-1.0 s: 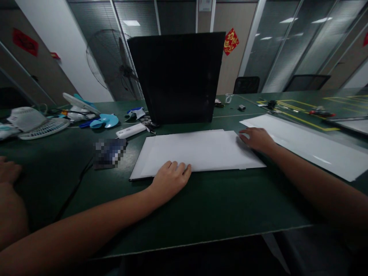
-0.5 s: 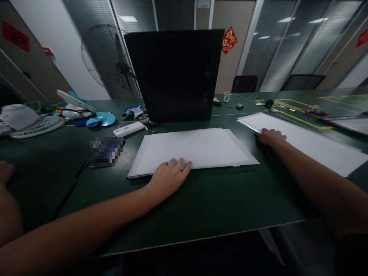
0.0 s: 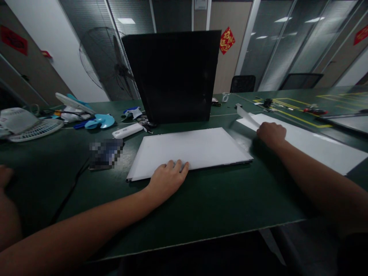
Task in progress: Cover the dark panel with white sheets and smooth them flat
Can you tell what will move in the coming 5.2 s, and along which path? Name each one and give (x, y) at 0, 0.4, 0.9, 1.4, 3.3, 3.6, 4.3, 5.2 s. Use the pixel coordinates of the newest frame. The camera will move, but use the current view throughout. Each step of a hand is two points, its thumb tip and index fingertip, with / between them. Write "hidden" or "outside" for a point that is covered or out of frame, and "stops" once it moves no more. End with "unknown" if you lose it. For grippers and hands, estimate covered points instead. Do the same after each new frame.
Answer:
translucent white sheet: (296, 138) (227, 141) (203, 148) (198, 148) (183, 151) stops
glossy white sheet: hidden (297, 140) (297, 140) (297, 140) (296, 140) (280, 141) (221, 146) (213, 148)
left hand: (177, 172)/(187, 163) (187, 174)/(202, 165) (182, 170)/(189, 164) (176, 170)/(182, 164) (178, 172)/(191, 163) (178, 172)/(190, 164) (182, 171)/(186, 169) (189, 175)/(188, 164)
right hand: (259, 129)/(263, 130) (218, 152)/(217, 152) (222, 142)/(221, 140) (235, 133)/(238, 133) (259, 132)/(263, 130) unknown

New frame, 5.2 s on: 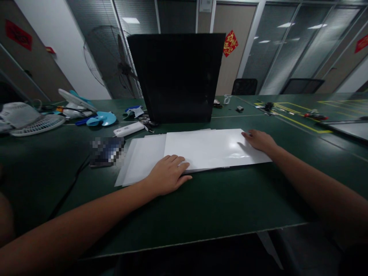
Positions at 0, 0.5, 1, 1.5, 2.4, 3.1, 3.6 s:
glossy white sheet: (214, 149) (211, 150) (195, 151) (187, 151) (187, 153) (187, 152) (190, 151)
left hand: (190, 175)/(189, 164) (152, 154)/(146, 148) (150, 150)/(146, 143) (153, 158)/(149, 145) (155, 160)/(153, 149) (153, 155)/(147, 147) (155, 159)/(146, 149)
right hand: (243, 134)/(248, 134) (243, 136)/(249, 135) (236, 136)/(237, 133) (225, 141)/(223, 134) (223, 171)/(210, 157) (224, 143)/(226, 135) (238, 132)/(233, 130)

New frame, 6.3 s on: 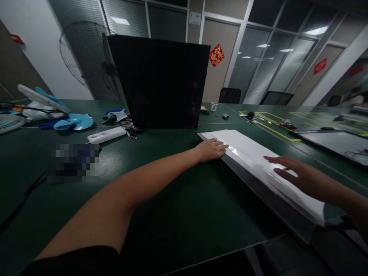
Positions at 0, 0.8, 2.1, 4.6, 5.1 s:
dark flat display panel: (256, 182) (240, 179) (177, 167) stops
translucent white sheet: hidden hidden hidden (272, 150) (250, 151)
glossy white sheet: (262, 163) hidden (178, 165) hidden hidden
left hand: (219, 153)/(225, 152) (197, 188)/(208, 177) (163, 192)/(172, 186) (162, 188)/(167, 182) (163, 190)/(173, 183)

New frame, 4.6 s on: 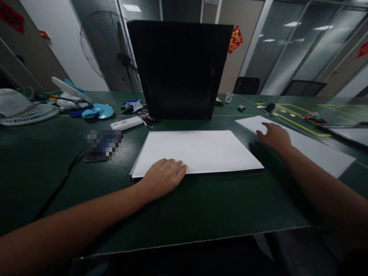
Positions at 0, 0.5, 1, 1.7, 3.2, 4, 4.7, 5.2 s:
translucent white sheet: (296, 144) (272, 143) (235, 141) (203, 150) (192, 151) stops
translucent white sheet: hidden hidden (296, 142) (296, 142) (296, 142) (296, 142) (294, 141) (260, 126)
left hand: (179, 172)/(184, 167) (181, 174)/(190, 169) (186, 174)/(199, 169) (182, 174)/(190, 172) stops

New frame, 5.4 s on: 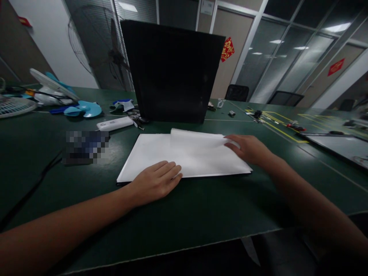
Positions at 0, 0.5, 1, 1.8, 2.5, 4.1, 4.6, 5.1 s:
translucent white sheet: (208, 150) (199, 155) (199, 155) (189, 155) (183, 155) (187, 156) (191, 156) (185, 156)
right hand: (226, 145)/(223, 141) (208, 166)/(201, 158) (238, 141)/(240, 147) (231, 141)/(230, 138) (223, 143)/(223, 137) (237, 136)/(229, 132) (227, 140)/(223, 134) (215, 185)/(201, 162)

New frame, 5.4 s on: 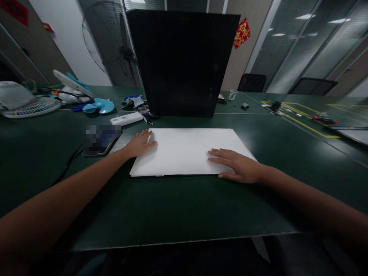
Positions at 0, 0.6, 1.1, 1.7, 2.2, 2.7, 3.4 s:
dark flat display panel: hidden hidden (192, 157) (219, 164) (262, 161) (273, 159) (274, 159)
translucent white sheet: (191, 150) (192, 151) (193, 146) (219, 151) (264, 148) (278, 148) (281, 145)
left hand: (155, 142)/(153, 132) (156, 143)/(152, 134) (164, 142)/(162, 131) (195, 171)/(208, 168) (245, 157)/(249, 157) (258, 155)/(260, 155) (257, 154)/(257, 154)
right hand: (221, 177)/(208, 160) (220, 174)/(210, 163) (226, 171)/(218, 169) (260, 194)/(243, 190) (298, 196)/(277, 178) (273, 163)/(263, 149) (268, 157)/(263, 144)

